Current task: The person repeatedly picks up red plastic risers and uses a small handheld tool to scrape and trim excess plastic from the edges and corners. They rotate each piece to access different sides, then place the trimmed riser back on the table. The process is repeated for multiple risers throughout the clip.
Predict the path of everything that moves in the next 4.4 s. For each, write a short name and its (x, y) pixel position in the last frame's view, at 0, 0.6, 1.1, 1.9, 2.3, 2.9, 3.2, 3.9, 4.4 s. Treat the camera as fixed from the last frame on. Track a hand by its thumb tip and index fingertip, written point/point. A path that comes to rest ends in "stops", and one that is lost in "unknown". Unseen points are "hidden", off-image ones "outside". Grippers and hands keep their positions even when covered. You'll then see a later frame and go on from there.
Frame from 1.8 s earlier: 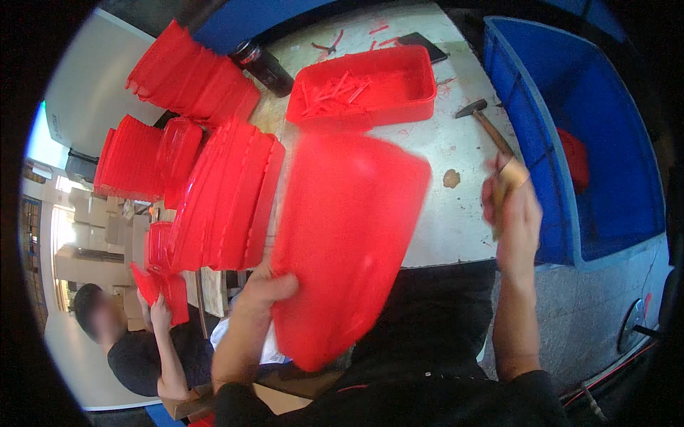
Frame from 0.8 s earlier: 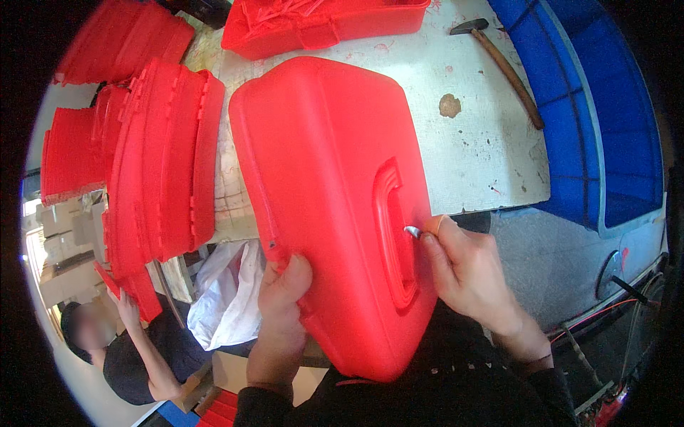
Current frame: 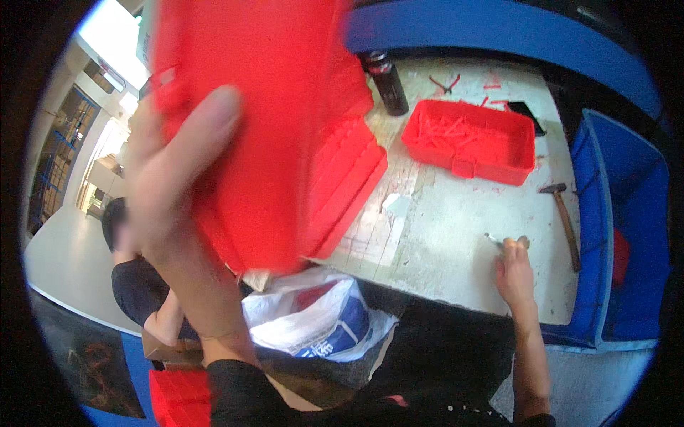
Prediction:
red plastic toolbox lid: (251, 117) (272, 136) (283, 160) stops
red plastic toolbox lid: (620, 256) (620, 256) (615, 260) (467, 237) (432, 251) (451, 257) (451, 256) (457, 240) (456, 258)
yellow-handled trimming knife: (498, 242) (545, 250) stops
left hand: (258, 133)/(258, 102) (295, 149)/(284, 145) (389, 312)/(395, 304) (408, 299)/(407, 279) (381, 309)/(382, 299) (410, 319)/(400, 303) (413, 315)/(407, 300) (490, 261)/(490, 272) (518, 223)/(527, 215)
right hand: (503, 256)/(509, 241) (630, 254)/(630, 253) (595, 261)/(603, 233) (481, 279)/(482, 258) (526, 254)/(533, 240) (483, 141)/(474, 133) (481, 131)/(478, 127) (527, 274)/(530, 251) (546, 324)/(543, 318)

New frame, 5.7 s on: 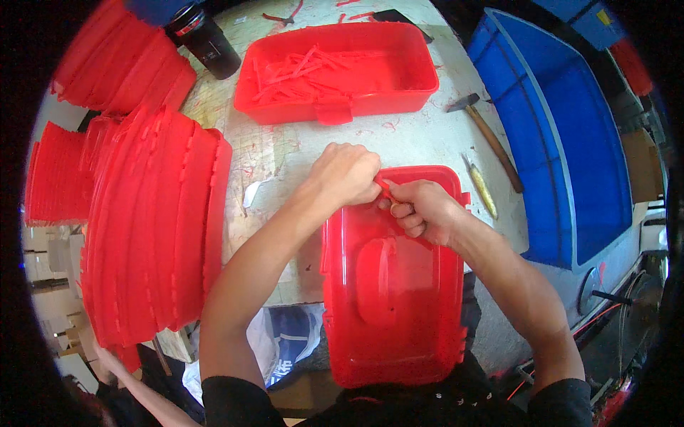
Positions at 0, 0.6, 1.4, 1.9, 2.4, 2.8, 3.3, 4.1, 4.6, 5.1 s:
red plastic toolbox lid: (393, 275) (398, 276) (410, 273) (409, 275) (411, 277) (413, 279) (415, 279) (429, 268) (430, 274) (430, 261)
left hand: (370, 187)/(360, 178) (369, 185)/(357, 176) (371, 178)/(359, 170) (379, 178)/(369, 172) (380, 180)/(395, 174) (383, 184)/(403, 176) (372, 183)/(399, 171) (381, 186)/(399, 174) (386, 175)/(384, 165) (380, 172)/(371, 167)
right hand: (390, 181)/(383, 203) (385, 180)/(382, 197) (388, 170)/(381, 185) (398, 168)/(392, 184) (398, 178)/(393, 186) (393, 179)/(390, 189) (401, 170)/(392, 181) (393, 184)/(397, 188) (409, 180)/(412, 182) (403, 178)/(412, 179)

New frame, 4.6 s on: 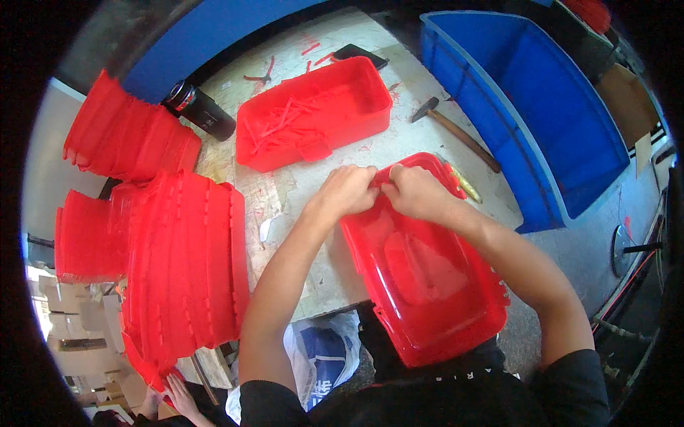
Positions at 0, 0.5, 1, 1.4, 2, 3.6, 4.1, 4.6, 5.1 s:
red plastic toolbox lid: (424, 265) (422, 254) (401, 265) (400, 264) (401, 265) (399, 260) (403, 267) stops
small red plastic pin: hidden hidden hidden hidden hidden (319, 82) (355, 88) (402, 214) (379, 206)
left hand: (371, 191)/(368, 183) (366, 190)/(358, 187) (364, 201)/(358, 196) (362, 198)/(359, 194) (360, 204)/(371, 176) (380, 178)/(372, 167) (329, 123)/(321, 103) (394, 214)/(401, 207) (365, 200)/(368, 183)
right hand: (391, 190)/(395, 191) (386, 190)/(395, 189) (376, 190)/(373, 202) (386, 192)/(391, 203) (387, 206)/(386, 202) (318, 93)/(316, 87) (345, 91)/(337, 97) (423, 234)/(414, 209) (384, 204)/(396, 206)

